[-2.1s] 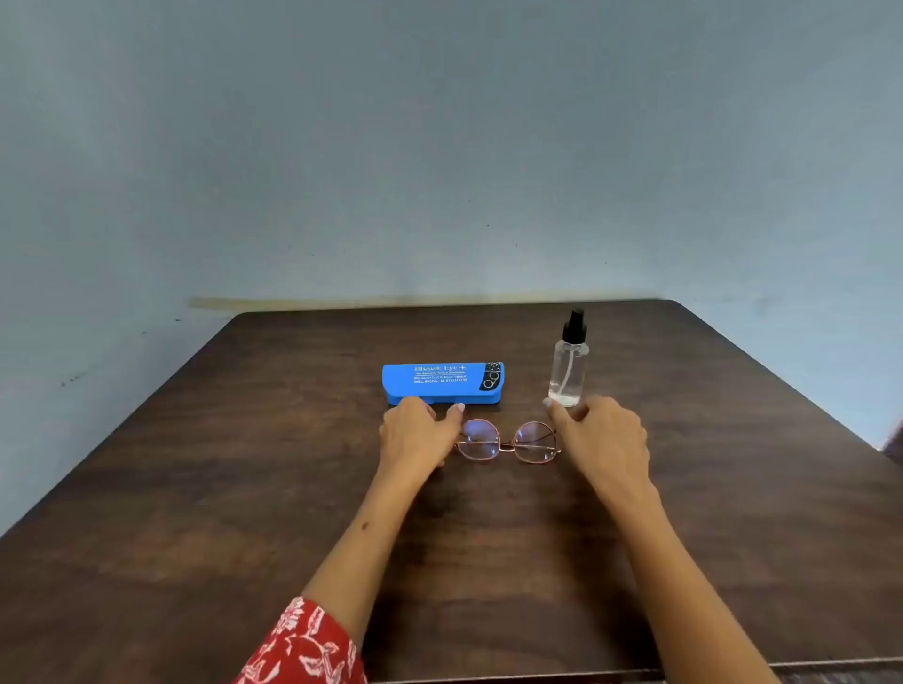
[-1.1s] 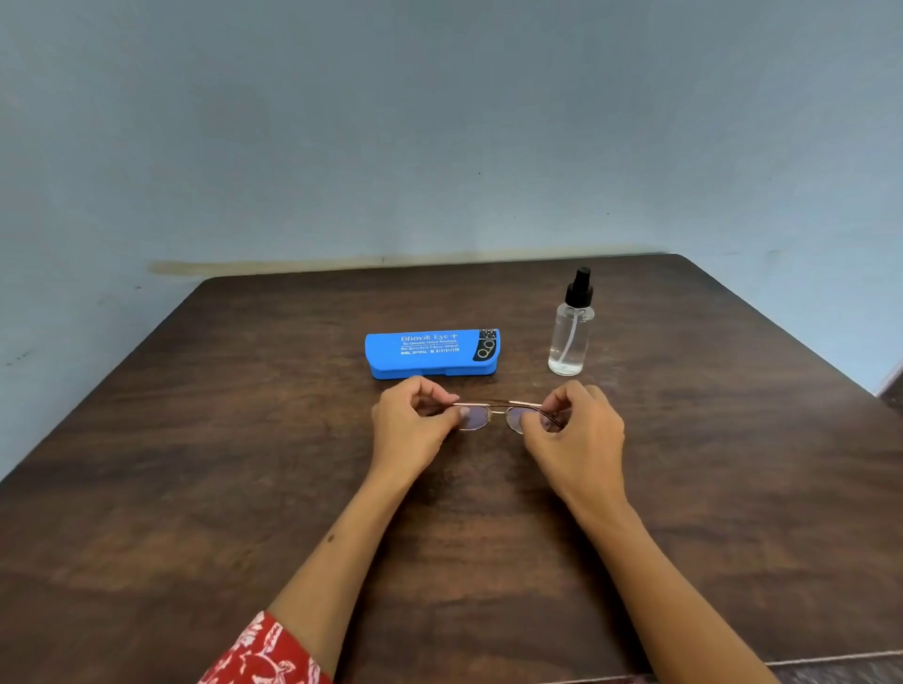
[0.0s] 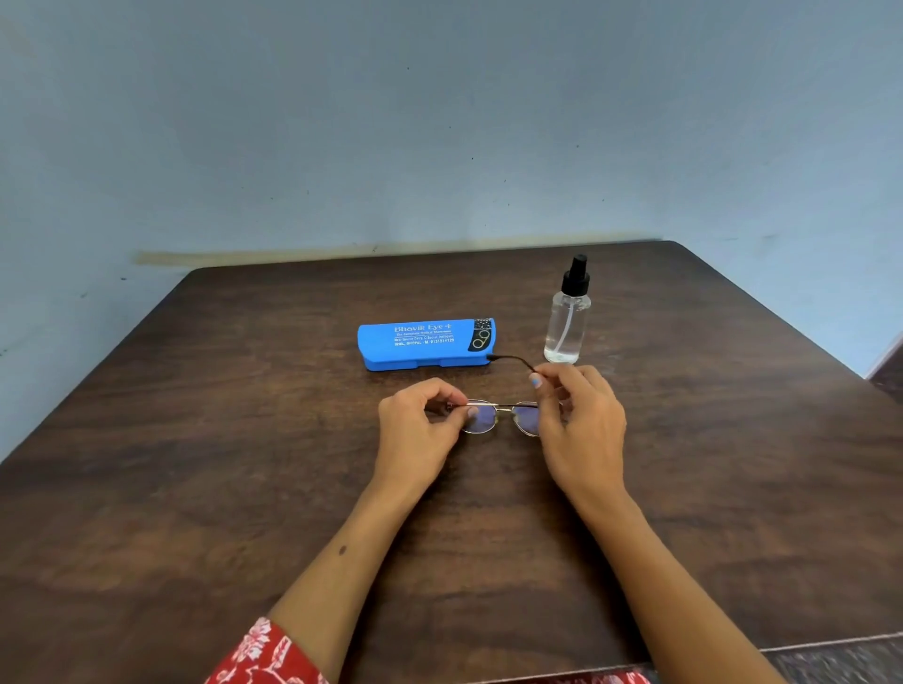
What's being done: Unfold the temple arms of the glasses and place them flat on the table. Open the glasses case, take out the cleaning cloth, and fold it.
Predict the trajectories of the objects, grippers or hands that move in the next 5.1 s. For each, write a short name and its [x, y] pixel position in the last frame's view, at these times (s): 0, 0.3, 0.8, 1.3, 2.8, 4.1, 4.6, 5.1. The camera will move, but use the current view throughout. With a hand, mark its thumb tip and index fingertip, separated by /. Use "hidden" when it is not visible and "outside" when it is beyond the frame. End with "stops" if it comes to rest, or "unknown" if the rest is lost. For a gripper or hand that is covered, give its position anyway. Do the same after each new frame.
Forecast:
metal-framed glasses: [504, 412] [507, 415] [506, 412] [529, 409] [505, 406] stops
blue glasses case: [426, 343] [426, 343] [426, 343] [426, 343] [424, 343] [382, 345] stops
left hand: [473, 409]/[473, 405] [477, 412]/[472, 410] [463, 417]/[472, 397] [472, 398]/[472, 402] [397, 384]/[345, 319] [367, 382]/[335, 318] stops
right hand: [539, 378]/[534, 372] [587, 365]/[577, 361] [592, 360]/[583, 355] [611, 359]/[602, 357] [409, 369]/[426, 300] [376, 300]/[383, 302] [401, 318]/[410, 302] [415, 347]/[418, 334]

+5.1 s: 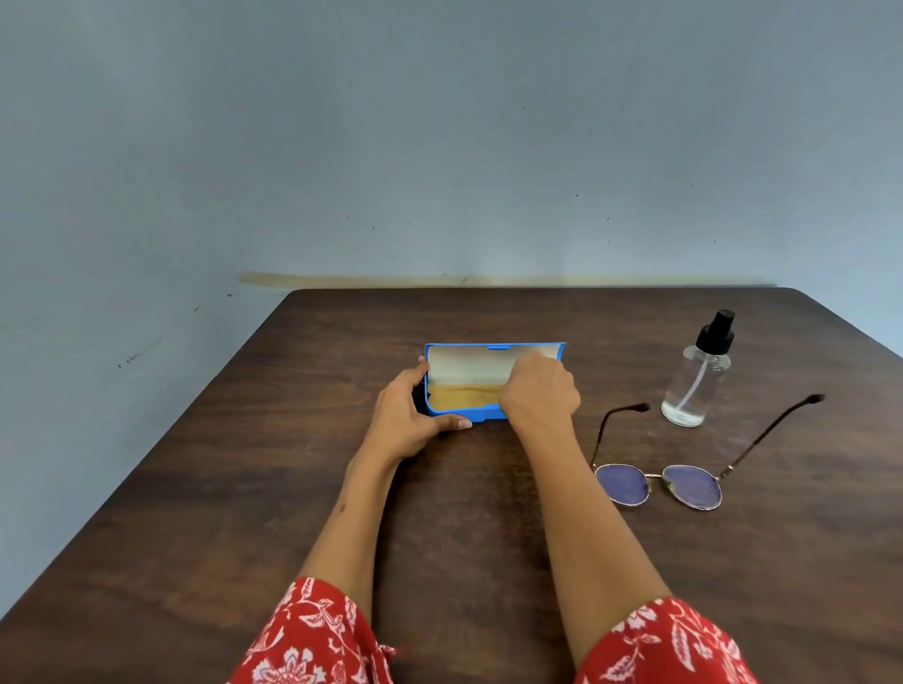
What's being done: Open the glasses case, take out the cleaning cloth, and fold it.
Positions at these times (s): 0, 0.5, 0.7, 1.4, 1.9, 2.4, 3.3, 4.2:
blue glasses case: [491, 384] [491, 384] [492, 385] [490, 385] [505, 400] stops
yellow cleaning cloth: [473, 398] [472, 397] [474, 398] [520, 345] [625, 463] [660, 653] [598, 600] [603, 610]
left hand: [471, 423]/[431, 357] [469, 424]/[430, 357] [467, 424]/[431, 357] [465, 420]/[423, 354] [475, 402]/[442, 353] [649, 638]/[664, 622] [569, 499]/[526, 471] [569, 547]/[522, 472]
right hand: [522, 391]/[522, 377] [525, 385]/[533, 372] [529, 385]/[535, 371] [511, 270]/[522, 269] [556, 338]/[617, 380] [579, 477]/[658, 503] [577, 552]/[596, 482] [582, 506]/[602, 480]

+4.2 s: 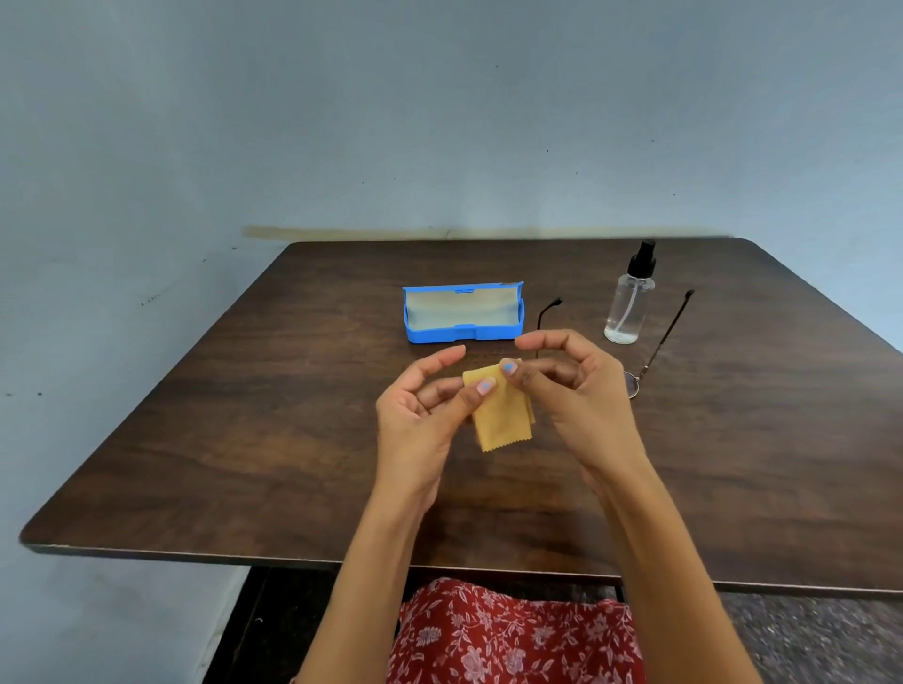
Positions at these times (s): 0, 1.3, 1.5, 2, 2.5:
yellow cleaning cloth: [501, 409] [499, 410] [498, 415] [500, 423] [491, 435]
left hand: [490, 387]/[464, 347] [489, 415]/[471, 380] [489, 419]/[473, 387] [472, 415]/[485, 395] [482, 429]/[474, 414]
right hand: [502, 362]/[517, 343] [495, 410]/[514, 380] [494, 429]/[487, 409] [515, 413]/[505, 412] [498, 423]/[493, 423]

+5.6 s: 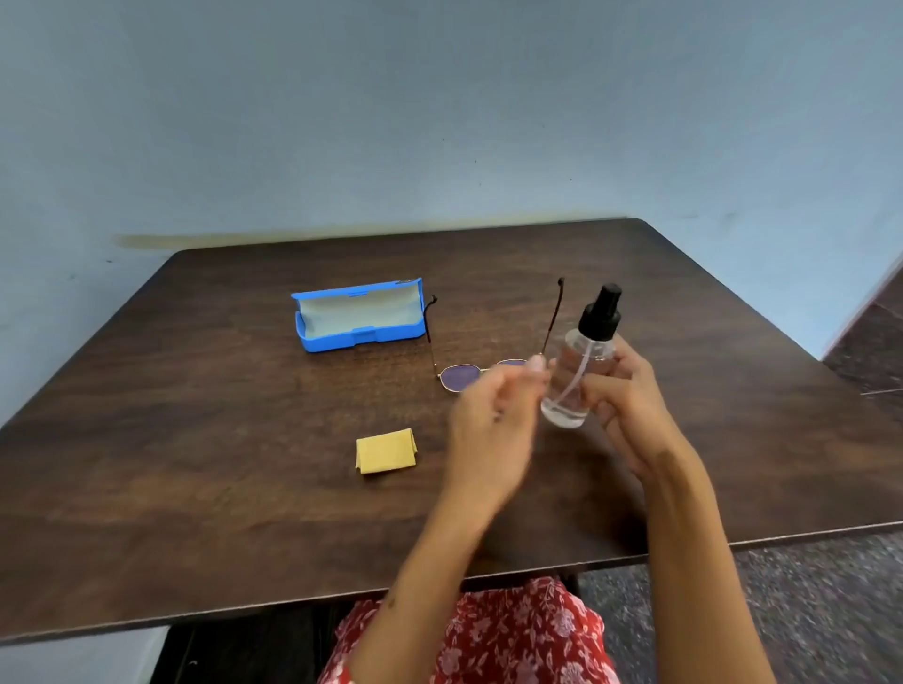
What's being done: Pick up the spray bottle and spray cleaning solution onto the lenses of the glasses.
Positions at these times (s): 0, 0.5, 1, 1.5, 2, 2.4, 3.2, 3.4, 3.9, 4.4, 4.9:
metal-framed glasses: [487, 369] [487, 369] [473, 372] [471, 365] [458, 343] [414, 298] stops
clear spray bottle with black nozzle: [580, 362] [513, 363] [498, 375] [494, 372] [483, 358] [431, 320] [424, 331] [425, 333] [425, 335] [424, 330] [437, 324]
left hand: [539, 355]/[557, 379] [440, 386]/[422, 357] [448, 388]/[446, 362] [439, 365]/[442, 357] [420, 348]/[418, 340] [386, 319]/[381, 309] [372, 314]/[368, 302] [374, 314]/[371, 300] [373, 311]/[368, 302] [372, 310]/[367, 297] [367, 308]/[360, 295]
right hand: [570, 397]/[561, 354] [471, 349]/[499, 344] [478, 351]/[467, 337] [472, 360]/[476, 322] [464, 365]/[473, 274] [427, 338]/[414, 253] [429, 344]/[409, 275] [428, 350]/[409, 283] [429, 347]/[408, 281] [432, 343]/[408, 266] [441, 338]/[426, 259]

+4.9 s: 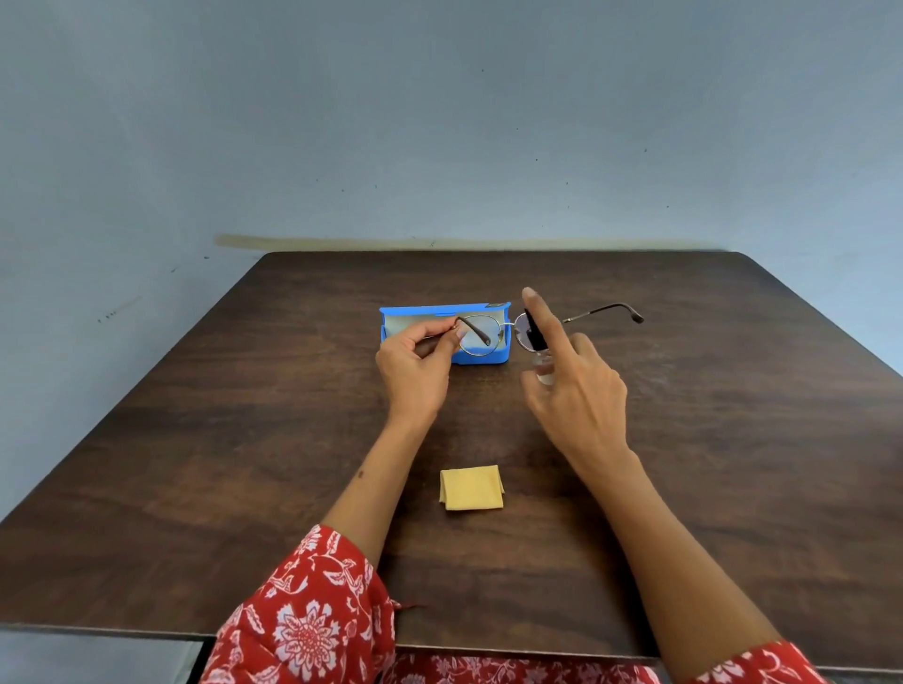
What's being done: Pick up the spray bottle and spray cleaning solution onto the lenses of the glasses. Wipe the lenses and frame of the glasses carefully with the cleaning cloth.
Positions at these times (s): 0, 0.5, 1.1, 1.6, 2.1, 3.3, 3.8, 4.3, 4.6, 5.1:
metal-framed glasses: [509, 326] [500, 321] [492, 323] [495, 329] [495, 331] [507, 341] stops
yellow cleaning cloth: [471, 488] [471, 488] [471, 488] [471, 488] [471, 488] [521, 373] [488, 359] [491, 357] [490, 360] [483, 365]
clear spray bottle with black nozzle: [543, 360] [560, 360] [601, 346] [626, 321] [630, 327] stops
left hand: [458, 330]/[452, 316] [450, 325]/[442, 314] [445, 327]/[435, 314] [450, 333]/[439, 322] [449, 332]/[438, 321] [461, 346]/[462, 335] [468, 350]/[467, 340] stops
right hand: [535, 371]/[533, 287] [559, 369]/[547, 299] [577, 351]/[622, 296] [601, 310]/[648, 285] [613, 346]/[688, 311] [509, 375]/[510, 359] [495, 378]/[487, 361] [494, 382]/[489, 361] [494, 383]/[485, 363] [487, 390]/[479, 369]

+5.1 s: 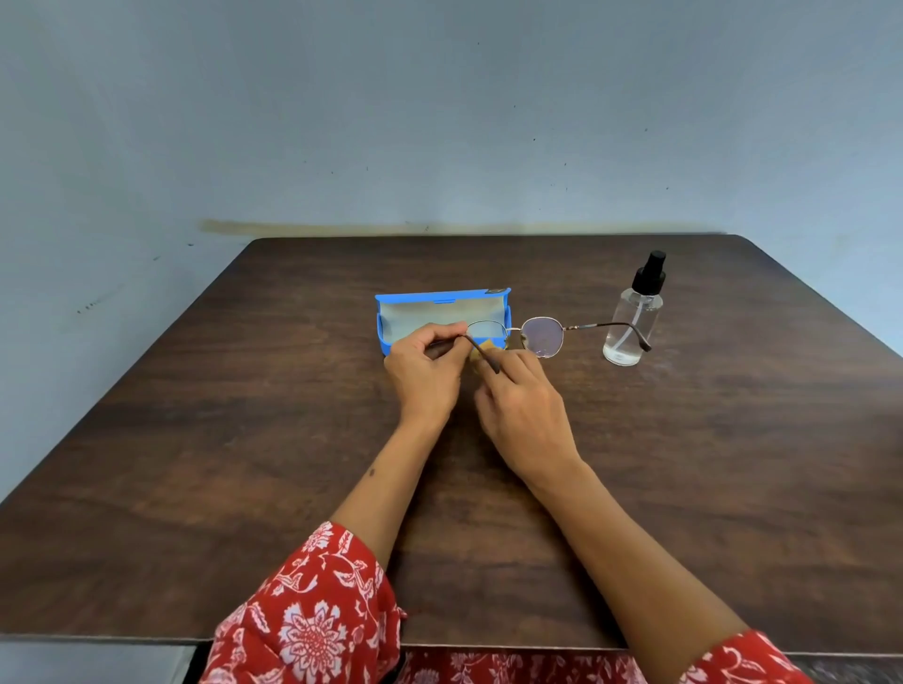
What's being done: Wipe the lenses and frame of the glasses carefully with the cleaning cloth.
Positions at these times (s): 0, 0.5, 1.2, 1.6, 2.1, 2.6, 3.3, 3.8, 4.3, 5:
yellow cleaning cloth: [484, 353] [487, 355] [489, 349] [495, 345] [483, 358] [490, 348] [491, 345] [479, 353] [488, 342] [470, 383]
right hand: [489, 379]/[480, 357] [497, 372]/[488, 354] [495, 373]/[484, 353] [502, 374]/[493, 353] [489, 384]/[478, 368] [498, 372]/[486, 355] [500, 372]/[486, 350] [495, 379]/[478, 355] [501, 368]/[489, 344] [485, 397]/[476, 397]

